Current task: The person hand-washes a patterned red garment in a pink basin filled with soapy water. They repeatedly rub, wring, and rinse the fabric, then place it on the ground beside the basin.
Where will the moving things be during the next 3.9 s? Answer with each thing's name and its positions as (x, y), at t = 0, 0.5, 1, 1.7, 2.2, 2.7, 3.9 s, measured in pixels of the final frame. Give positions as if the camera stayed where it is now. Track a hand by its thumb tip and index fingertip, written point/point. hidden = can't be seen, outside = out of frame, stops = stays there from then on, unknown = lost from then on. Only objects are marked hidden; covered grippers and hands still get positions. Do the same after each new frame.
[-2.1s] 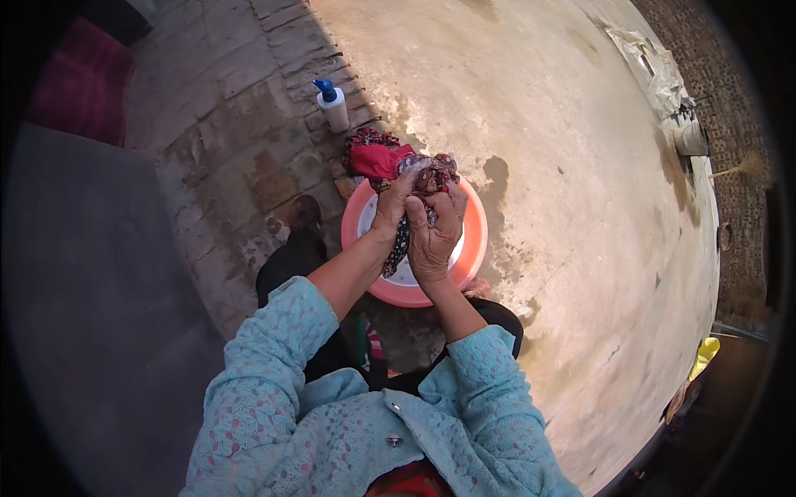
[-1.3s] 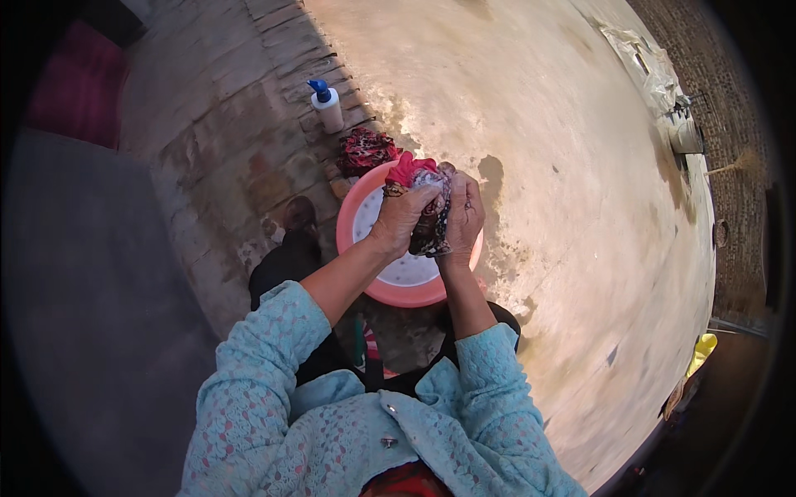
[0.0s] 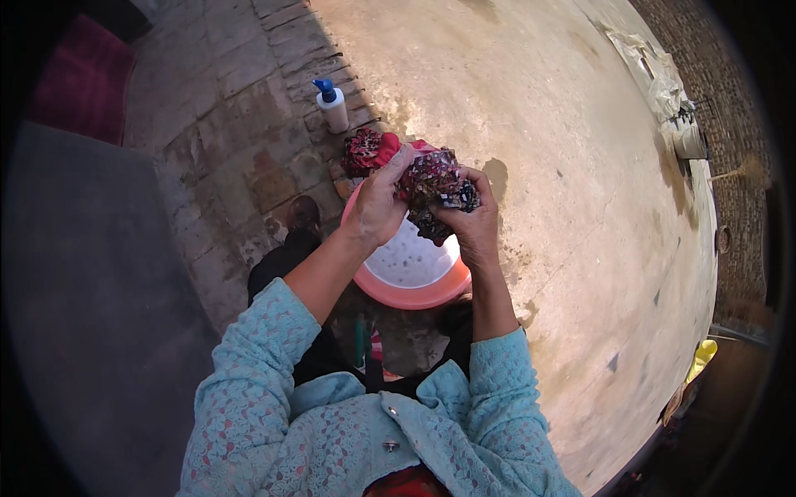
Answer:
red garment with dark floral pattern: (429, 185) (483, 188) (447, 209) (441, 220) (438, 215) (438, 218) (441, 211)
left hand: (401, 143)/(430, 147) (436, 176)/(432, 182) (413, 148)/(474, 167) (436, 178)/(459, 188) (437, 184)/(448, 191) (439, 180)/(446, 189) (422, 161)/(414, 138)
right hand: (436, 205)/(457, 171) (538, 203)/(530, 174) (490, 209)/(504, 169) (462, 215)/(451, 181) (445, 199)/(458, 198) (440, 197)/(450, 181) (463, 201)/(440, 180)

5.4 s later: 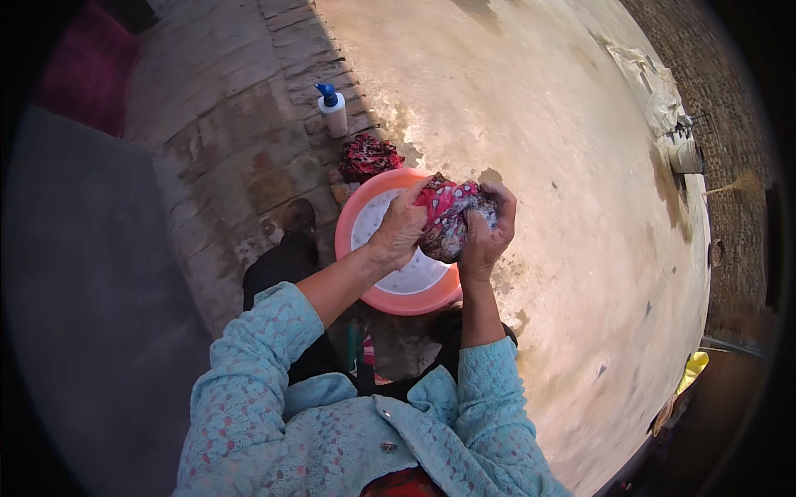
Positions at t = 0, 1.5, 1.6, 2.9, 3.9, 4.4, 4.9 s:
red garment with dark floral pattern: (451, 216) (455, 229) (450, 227) (424, 212) (426, 212) (426, 218) (434, 208)
left hand: (440, 196)/(450, 181) (454, 211)/(456, 190) (453, 210)/(456, 185) (430, 180)/(437, 185) (431, 199)/(435, 201) (432, 197)/(433, 203) (410, 152)/(442, 162)
right hand: (471, 213)/(479, 190) (486, 196)/(466, 186) (485, 194)/(460, 183) (392, 246)/(414, 233) (411, 224)/(430, 219) (422, 217)/(441, 218) (464, 219)/(456, 179)

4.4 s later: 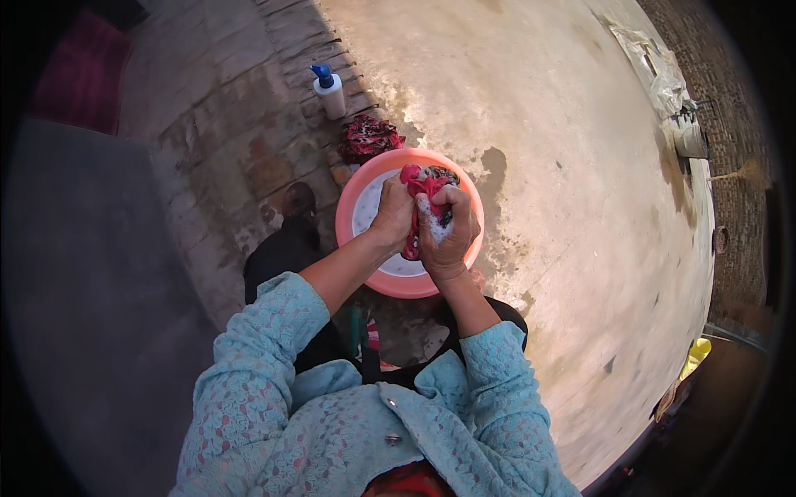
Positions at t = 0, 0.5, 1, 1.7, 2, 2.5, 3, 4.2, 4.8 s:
red garment with dark floral pattern: (425, 199) (433, 188) (449, 193) (453, 204) (426, 189) (440, 206) (448, 206) (453, 196) (421, 190)
left hand: (431, 177)/(433, 183) (405, 131)/(440, 141) (430, 154)/(440, 143) (439, 177)/(449, 180) (432, 168)/(445, 176) (430, 177)/(443, 182) (440, 164)/(456, 172) (445, 180)/(451, 172) (425, 162)/(434, 165)
right hand: (421, 198)/(441, 199) (465, 199)/(456, 158) (482, 210)/(485, 164) (466, 182)/(484, 184) (437, 204)/(454, 195) (447, 185)/(457, 183) (457, 178)/(465, 182) (465, 173)/(467, 177) (397, 221)/(418, 205)

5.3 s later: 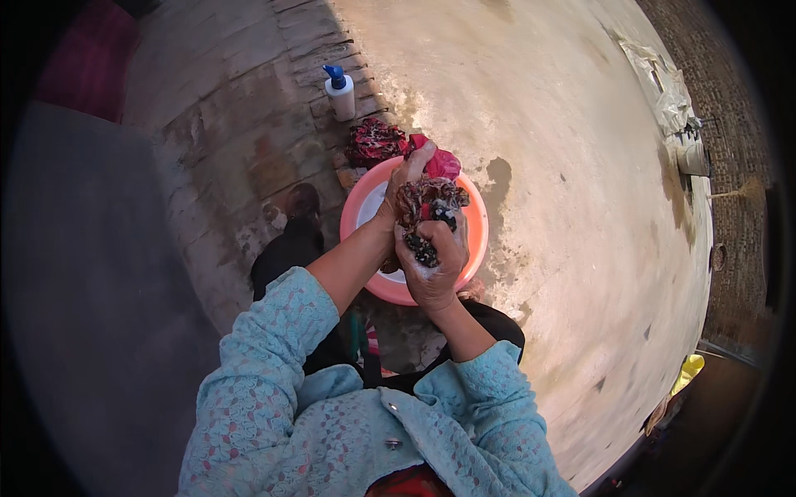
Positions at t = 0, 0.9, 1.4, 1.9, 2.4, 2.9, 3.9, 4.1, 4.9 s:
red garment with dark floral pattern: (428, 201) (444, 193) (423, 178) (491, 188) (470, 206) (455, 223) (475, 198) (443, 201) (444, 194)
left hand: (428, 162)/(452, 173) (443, 160)/(442, 149) (418, 165)/(418, 131) (434, 163)/(433, 155) (457, 203)/(463, 182) (454, 181)/(464, 186) (435, 159)/(460, 175) (433, 170)/(453, 174) (445, 169)/(453, 174)
right hand: (413, 223)/(435, 218) (502, 179)/(489, 162) (441, 229)/(444, 199) (539, 195)/(526, 163) (480, 188)/(499, 172) (470, 196)/(482, 182) (509, 195)/(495, 171) (432, 239)/(442, 225) (434, 216)/(448, 202)

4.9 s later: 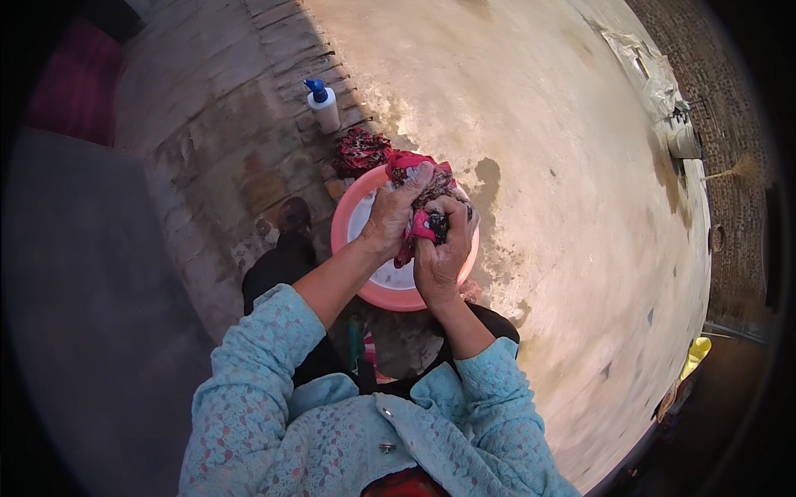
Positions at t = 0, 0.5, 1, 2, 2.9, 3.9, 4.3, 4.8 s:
red garment with dark floral pattern: (425, 199) (434, 188) (477, 191) (431, 223) (436, 215) (461, 195) (444, 212) (452, 223)
left hand: (425, 174)/(434, 178) (410, 160)/(426, 153) (420, 169)/(440, 172) (432, 174)/(439, 179) (403, 148)/(423, 162) (412, 150)/(446, 155) (428, 189)/(434, 172) (445, 193)/(457, 179)
right hand: (417, 221)/(430, 206) (489, 187)/(456, 170) (528, 194)/(506, 167) (449, 205)/(457, 190) (469, 192)/(476, 174) (499, 186)/(485, 167) (458, 194)/(462, 182) (469, 182)/(464, 177)

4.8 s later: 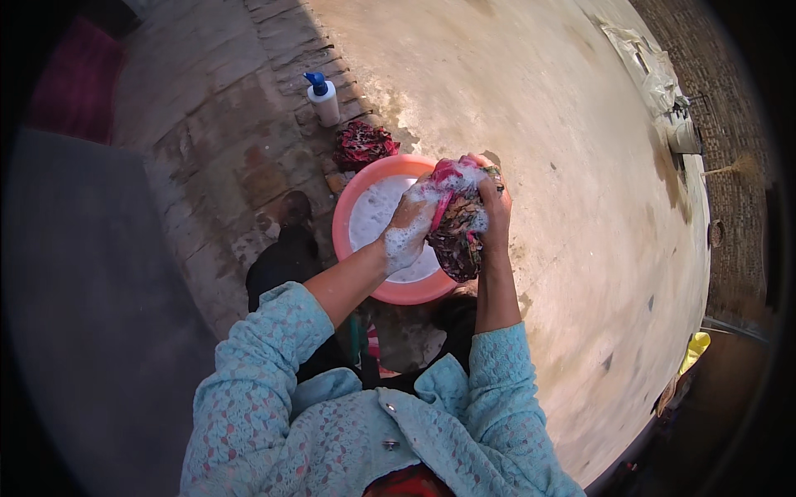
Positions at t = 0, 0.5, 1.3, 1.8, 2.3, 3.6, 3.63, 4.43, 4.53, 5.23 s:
red garment with dark floral pattern: (456, 216) (448, 213) (457, 190) (429, 201) (401, 232) (418, 190) (420, 188) (446, 209) (421, 192) (452, 214)
left hand: (450, 186)/(461, 172) (439, 181)/(452, 181) (407, 151)/(418, 140) (441, 199)/(450, 186) (453, 183)/(453, 159) (426, 161)/(424, 154) (426, 158)/(422, 152) (447, 194)/(450, 183) (422, 170)/(428, 170) (457, 192)/(461, 187)
right hand: (474, 176)/(469, 170) (469, 177)/(470, 174) (526, 170)/(499, 152) (406, 218)/(416, 198) (430, 204)/(407, 194) (399, 221)/(423, 213) (393, 230)/(418, 222) (458, 185)/(464, 178) (402, 219)/(422, 213) (481, 175)/(473, 176)

